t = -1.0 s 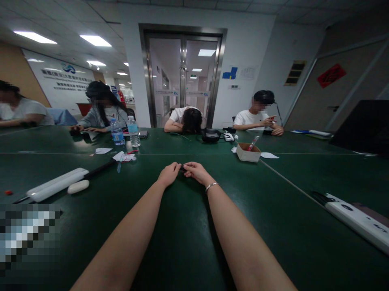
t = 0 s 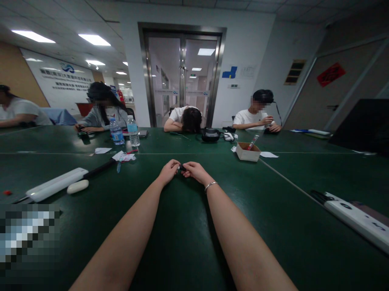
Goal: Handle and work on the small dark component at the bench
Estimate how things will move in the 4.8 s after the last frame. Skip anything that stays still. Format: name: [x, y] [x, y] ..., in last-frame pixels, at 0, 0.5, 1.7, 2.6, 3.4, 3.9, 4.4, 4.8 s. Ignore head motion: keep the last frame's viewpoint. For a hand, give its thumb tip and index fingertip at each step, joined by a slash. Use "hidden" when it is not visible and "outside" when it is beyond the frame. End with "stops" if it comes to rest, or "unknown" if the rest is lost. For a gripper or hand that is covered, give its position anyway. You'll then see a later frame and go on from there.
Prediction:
left hand: [179, 164]/[180, 165] [177, 164]/[180, 165] [178, 163]/[180, 165] [166, 139]/[166, 134] unknown

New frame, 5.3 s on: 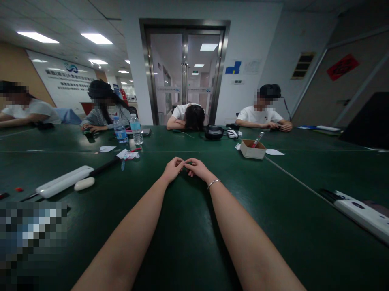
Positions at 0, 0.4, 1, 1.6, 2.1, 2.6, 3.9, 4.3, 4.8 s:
right hand: [184, 165]/[184, 163] [187, 162]/[187, 162] [188, 163]/[187, 163] [189, 162]/[189, 161] stops

